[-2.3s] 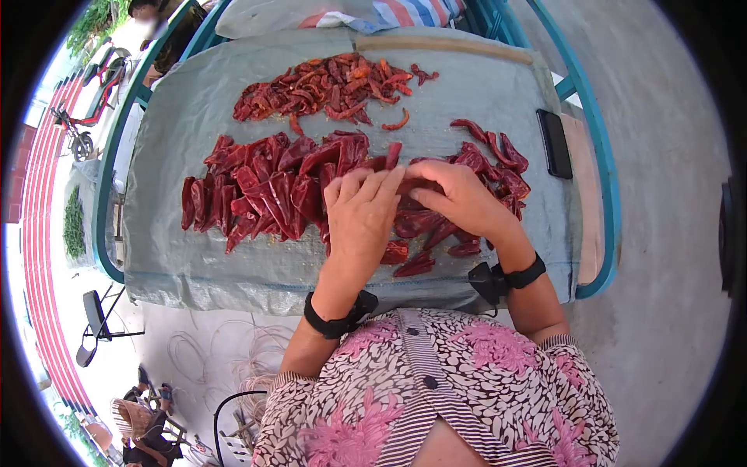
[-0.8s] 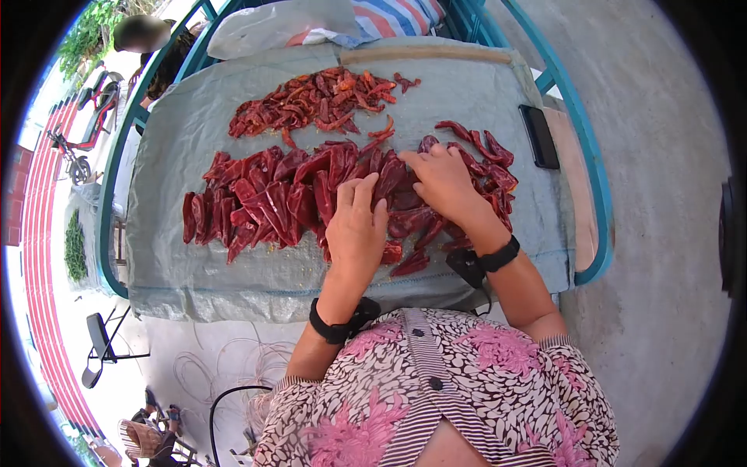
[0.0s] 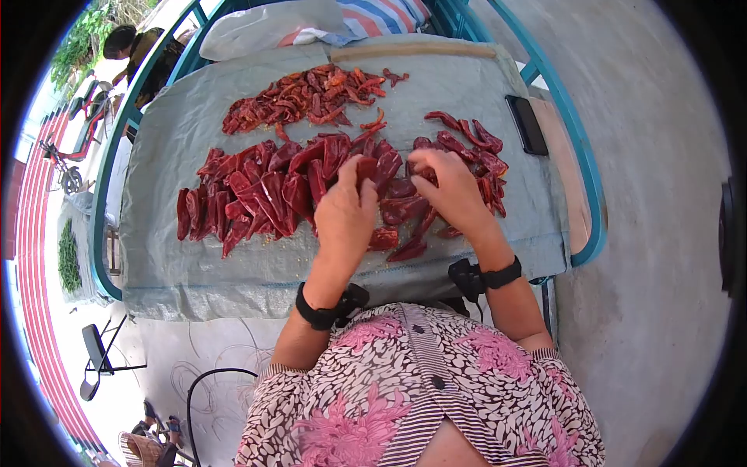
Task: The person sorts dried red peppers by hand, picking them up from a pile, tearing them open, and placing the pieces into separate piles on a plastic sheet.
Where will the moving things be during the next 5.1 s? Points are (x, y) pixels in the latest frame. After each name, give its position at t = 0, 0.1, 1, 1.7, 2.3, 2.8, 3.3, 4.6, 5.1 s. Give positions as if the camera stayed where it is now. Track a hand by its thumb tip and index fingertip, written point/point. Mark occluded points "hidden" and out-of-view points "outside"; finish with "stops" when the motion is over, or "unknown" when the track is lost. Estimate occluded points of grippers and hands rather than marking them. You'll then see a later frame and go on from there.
short bright red pepper: (383, 239) (383, 239) (376, 212) (365, 189) (361, 201) hidden hidden hidden hidden
broad dark red pepper: hidden hidden hidden hidden hidden hidden hidden (399, 159) (405, 136)
left hand: (366, 182)/(358, 155) (360, 172)/(349, 144) (369, 220)/(361, 212) (364, 202)/(350, 200) (404, 265)/(407, 242) (379, 221)/(377, 191) (396, 208)/(402, 191) (407, 185)/(391, 162) (404, 170)/(384, 132)
right hand: (418, 180)/(414, 159) (418, 189)/(411, 173) (431, 153)/(429, 147) (417, 215)/(406, 195) (429, 186)/(426, 167) (419, 217)/(419, 187) (415, 200)/(417, 183) (418, 189)/(419, 180) (440, 154)/(424, 146)

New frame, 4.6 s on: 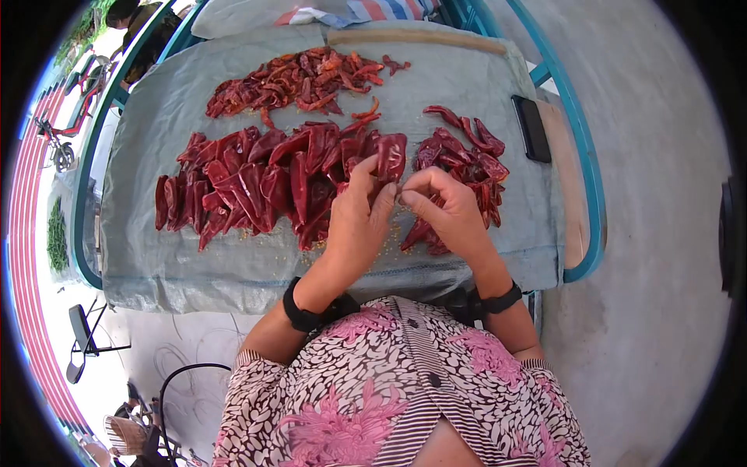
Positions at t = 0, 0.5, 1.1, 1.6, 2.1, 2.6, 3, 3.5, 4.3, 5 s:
slender curved red pepper: (442, 114) (442, 114) (442, 114) (442, 114) (442, 114) (439, 114) (412, 103) (412, 103) (412, 103) (450, 116)
broad dark red pepper: (391, 158) (401, 132) (401, 132) (401, 132) (401, 132) (401, 132) (401, 132) (401, 132) hidden hidden
left hand: (398, 188)/(383, 160) (396, 170)/(377, 126) (399, 182)/(391, 154) (386, 165)/(379, 147) (403, 193)/(394, 166) (412, 197)/(413, 158) (403, 174)/(404, 132) (390, 154)/(355, 122) (407, 174)/(386, 138) (380, 175)/(380, 146)
right hand: (410, 194)/(412, 184) (437, 153)/(420, 143) (431, 176)/(427, 147) (454, 142)/(452, 120) (424, 165)/(419, 135) (452, 127)/(450, 105) (433, 169)/(419, 142) (438, 166)/(432, 152) (431, 136)/(427, 124) (446, 125)/(447, 104)

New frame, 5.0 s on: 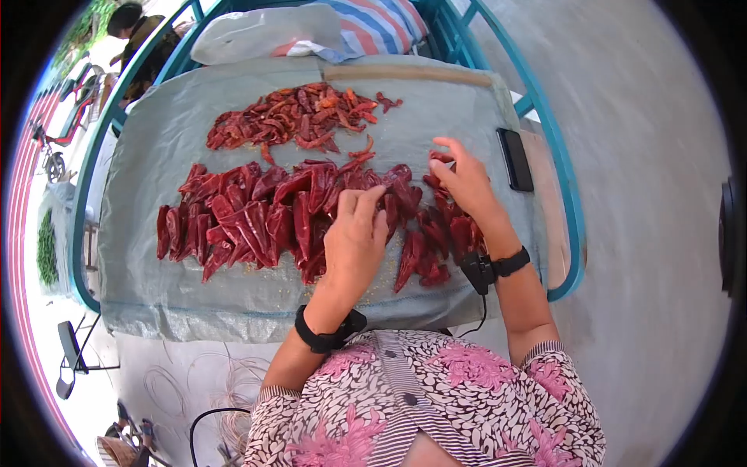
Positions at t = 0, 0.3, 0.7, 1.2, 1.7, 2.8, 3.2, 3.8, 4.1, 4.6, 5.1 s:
tapered dark red pepper: (474, 171) (474, 171) (474, 171) (474, 171) (474, 171) (474, 171) (472, 173) (479, 165) (428, 176) stops
slender curved red pepper: (441, 156) (403, 152) stops
red pepper with yellow end: hidden hidden hidden (474, 190) (474, 190) (474, 190) (474, 190) (474, 190) (474, 190) (474, 190) (464, 170)
long pointed red pepper: (409, 259) (416, 251) (400, 243) (378, 249) (328, 249) (348, 248) (348, 248) (348, 248) (348, 248) hidden hidden
left hand: (379, 215)/(380, 188) (416, 263)/(414, 234) (405, 259)/(397, 228) (392, 272)/(384, 243) (360, 281)/(355, 260) (301, 306)/(302, 295) (291, 358)/(296, 360) (319, 356)/(323, 350) (369, 302)/(379, 287) (432, 239)/(440, 201) (418, 194)/(419, 163)
right hand: (437, 164)/(438, 144) (454, 189)/(454, 167) (468, 183)/(466, 166) (436, 236)/(432, 217) (437, 192)/(434, 187) (482, 172)/(488, 156) (474, 179)/(481, 168) (484, 173)/(489, 153) (476, 182)/(484, 160) (454, 224)/(451, 212) (467, 183)/(472, 169)

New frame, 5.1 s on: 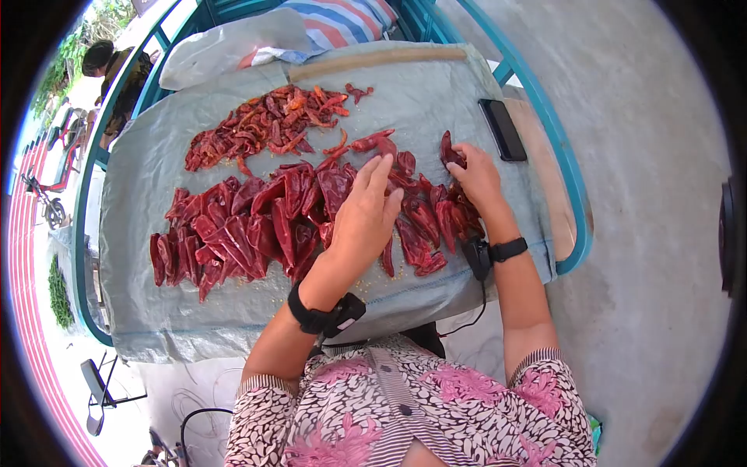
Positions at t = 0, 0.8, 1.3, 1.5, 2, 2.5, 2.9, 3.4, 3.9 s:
red pepper with yellow end: (449, 152) (369, 143) stops
left hand: (388, 190)/(384, 157) (384, 177)/(381, 149) (414, 210)/(409, 182) (431, 206)/(416, 170) (390, 197)/(380, 191) (413, 214)/(411, 199) (428, 230)/(429, 208) (429, 207)/(425, 196) (435, 252)/(447, 228)
right hand: (453, 166)/(457, 150) (433, 192)/(438, 174) (458, 159)/(456, 154) (443, 174)/(441, 165) (443, 193)/(443, 186) (460, 187)/(475, 168) (460, 178)/(464, 169) (464, 206)/(459, 197) (466, 201)/(470, 180)

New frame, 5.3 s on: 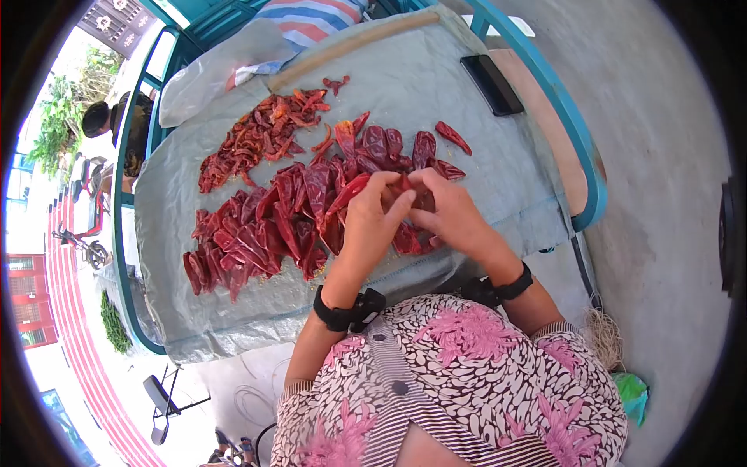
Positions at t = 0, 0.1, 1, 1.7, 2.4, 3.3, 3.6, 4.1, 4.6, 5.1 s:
flat wide red pepper: (406, 239) (406, 239) (406, 239) (406, 239) (406, 239) (418, 209) (410, 211) (403, 229) stops
left hand: (408, 195)/(397, 182) (388, 181)/(378, 170) (397, 191)/(395, 181) (422, 229)/(424, 203) (394, 186)/(393, 175) (403, 216)/(397, 212) (382, 246)/(381, 235) (365, 254)/(367, 243) (379, 199)/(378, 167) (380, 191)/(375, 159)
right hand: (408, 209)/(412, 181) (414, 203)/(417, 172) (410, 196)/(405, 172) (441, 176)/(449, 155) (446, 243)/(442, 228) (435, 220)/(425, 198) (434, 215)/(428, 203) (448, 171)/(454, 125) (405, 184)/(406, 160) (424, 169)/(423, 157)

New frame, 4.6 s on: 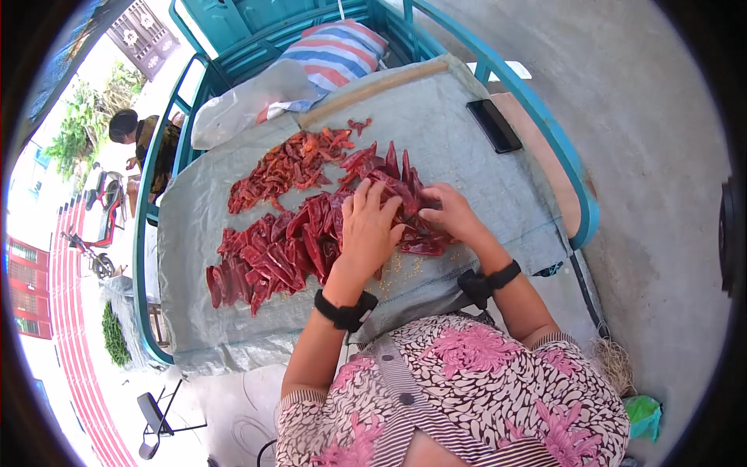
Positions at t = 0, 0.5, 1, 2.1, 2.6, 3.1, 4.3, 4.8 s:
right hand: (420, 214)/(421, 193) (437, 201)/(436, 191) (444, 204)/(441, 197) (470, 185)/(469, 172) (445, 199)/(443, 185) (457, 245)/(451, 225) (363, 164)/(354, 136) (362, 181)/(356, 163)

